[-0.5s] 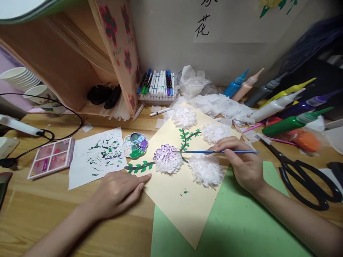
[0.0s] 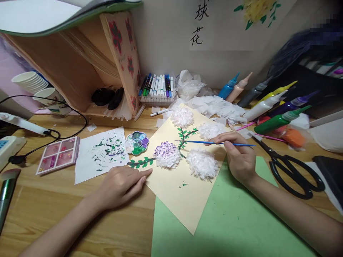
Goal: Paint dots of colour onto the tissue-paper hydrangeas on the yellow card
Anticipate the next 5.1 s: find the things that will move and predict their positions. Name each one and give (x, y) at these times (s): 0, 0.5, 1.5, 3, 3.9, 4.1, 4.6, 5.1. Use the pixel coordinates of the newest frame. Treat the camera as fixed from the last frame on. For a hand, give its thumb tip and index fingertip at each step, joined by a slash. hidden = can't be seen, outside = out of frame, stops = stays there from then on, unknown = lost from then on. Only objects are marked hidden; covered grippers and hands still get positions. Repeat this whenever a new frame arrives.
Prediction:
thin blue paintbrush: (215, 143) (175, 145) (199, 126) (191, 128) (166, 144) (162, 144) (176, 136) (185, 137)
right hand: (225, 142)/(216, 143) (183, 145)/(170, 145) (208, 110)/(194, 126) (194, 115)/(187, 128) (171, 144)/(161, 146) (169, 144)/(159, 146) (185, 131)/(173, 136) (188, 128)/(180, 140)

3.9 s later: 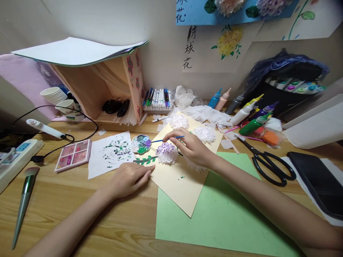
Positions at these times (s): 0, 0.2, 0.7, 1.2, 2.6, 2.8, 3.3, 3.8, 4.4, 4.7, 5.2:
thin blue paintbrush: (167, 140) (164, 141) (174, 133) (181, 133) (180, 135) (181, 134) (165, 142) (181, 136) (177, 141) (177, 140) (174, 142)
right hand: (171, 139)/(163, 142) (170, 140)/(161, 142) (180, 128)/(172, 134) (183, 126)/(177, 137) (181, 130)/(180, 141) (181, 130)/(179, 140) (168, 143)/(162, 145) (184, 128)/(175, 136) (179, 133)/(175, 143) (179, 133)/(176, 144) (178, 136)/(173, 145)

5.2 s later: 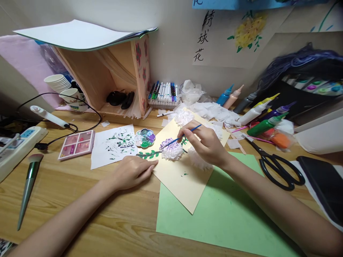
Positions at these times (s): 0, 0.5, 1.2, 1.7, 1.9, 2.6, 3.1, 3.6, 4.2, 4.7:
thin blue paintbrush: (181, 137) (176, 142) (171, 135) (177, 138) (179, 140) (179, 140) (173, 135) (175, 134) (177, 144) (178, 144)
right hand: (186, 131)/(180, 140) (179, 140)/(175, 144) (176, 137)/(168, 138) (183, 135)/(176, 140) (184, 136)/(178, 142) (184, 137)/(178, 141) (179, 137)/(171, 138) (181, 135)/(173, 136) (181, 143)/(174, 147) (182, 142)/(176, 147)

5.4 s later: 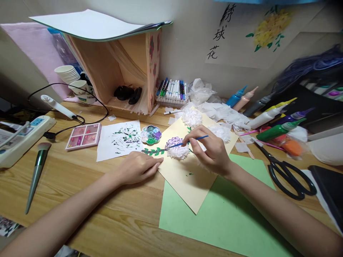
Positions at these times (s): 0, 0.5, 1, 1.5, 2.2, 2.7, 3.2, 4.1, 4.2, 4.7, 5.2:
thin blue paintbrush: (187, 142) (187, 142) (181, 137) (178, 138) (194, 146) stops
right hand: (191, 140)/(184, 144) (190, 141)/(183, 144) (186, 140)/(177, 139) (183, 140)/(174, 139) (196, 144)/(193, 149) (195, 143)/(190, 147) stops

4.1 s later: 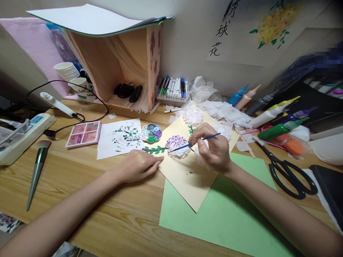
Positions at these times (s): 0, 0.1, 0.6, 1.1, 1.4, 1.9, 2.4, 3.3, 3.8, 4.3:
thin blue paintbrush: (194, 143) (195, 142) (193, 142) (194, 142) (195, 138) (181, 135) (183, 133) (205, 171) (204, 169) (207, 169)
right hand: (197, 140)/(193, 146) (197, 138)/(193, 144) (196, 138)/(193, 144) (197, 139)/(193, 145) (196, 137)/(190, 140) (185, 138)/(176, 137) (189, 135)/(179, 135) (209, 173)/(199, 171) (208, 171)/(199, 169) (212, 170)/(202, 169)

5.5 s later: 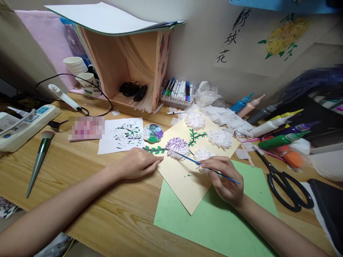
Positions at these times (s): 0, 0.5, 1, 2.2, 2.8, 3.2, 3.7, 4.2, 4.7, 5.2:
thin blue paintbrush: (206, 167) (209, 166) (180, 139) (209, 167) (206, 165) (207, 165) (208, 167) (212, 162) (179, 135) (179, 135)
left hand: (157, 162)/(162, 161) (157, 163)/(162, 162) (157, 163)/(160, 162) (157, 164)/(162, 163) (157, 164)/(162, 163) (157, 164)/(163, 163) (157, 164)/(162, 163) (157, 163)/(160, 164) (154, 164)/(145, 172) (155, 165)/(146, 172)
right hand: (211, 171)/(202, 168) (213, 169)/(205, 166) (184, 142)/(175, 139) (211, 169)/(205, 168) (210, 169)/(203, 167) (209, 167)/(202, 165) (209, 170)/(202, 168) (212, 164)/(204, 161) (183, 133)/(174, 138) (183, 132)/(175, 138)

